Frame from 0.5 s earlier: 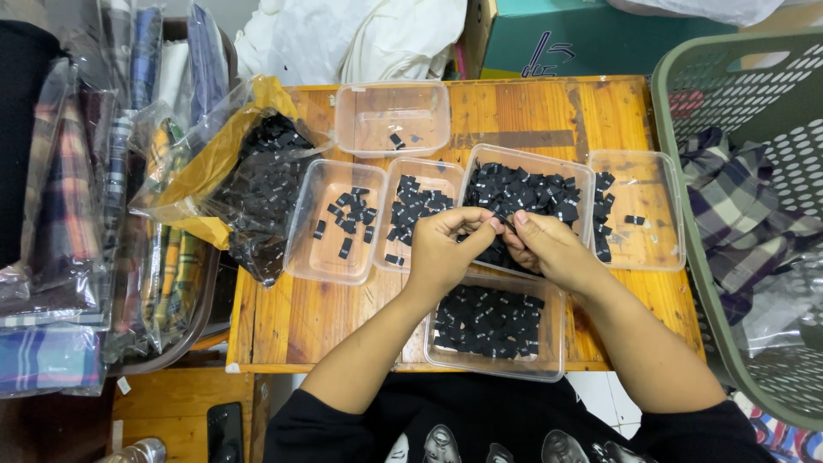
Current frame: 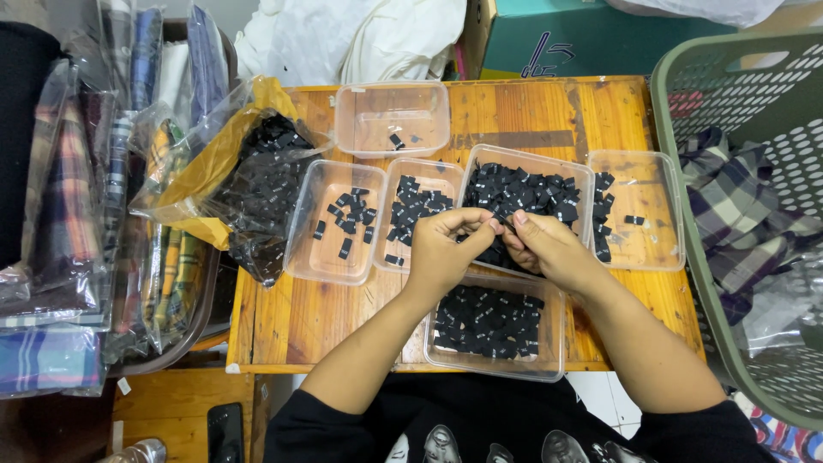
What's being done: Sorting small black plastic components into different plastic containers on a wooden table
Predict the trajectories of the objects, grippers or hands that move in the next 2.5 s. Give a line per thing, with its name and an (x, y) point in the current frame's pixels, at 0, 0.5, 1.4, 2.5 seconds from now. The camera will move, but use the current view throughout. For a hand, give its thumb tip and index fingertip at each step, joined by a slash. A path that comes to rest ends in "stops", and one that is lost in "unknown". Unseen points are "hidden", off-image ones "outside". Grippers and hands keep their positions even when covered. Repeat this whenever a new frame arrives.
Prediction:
small black plastic piece: (498, 221) (498, 213) (419, 221) hidden
thin black plastic piece: hidden (529, 208) (574, 197) hidden
left hand: (499, 222)/(498, 216) (493, 216)/(498, 207) (458, 211)/(461, 203) (469, 223)/(472, 219)
right hand: (515, 207)/(517, 249) (540, 196)/(510, 221) (533, 206)/(533, 203) (509, 250)/(497, 233)

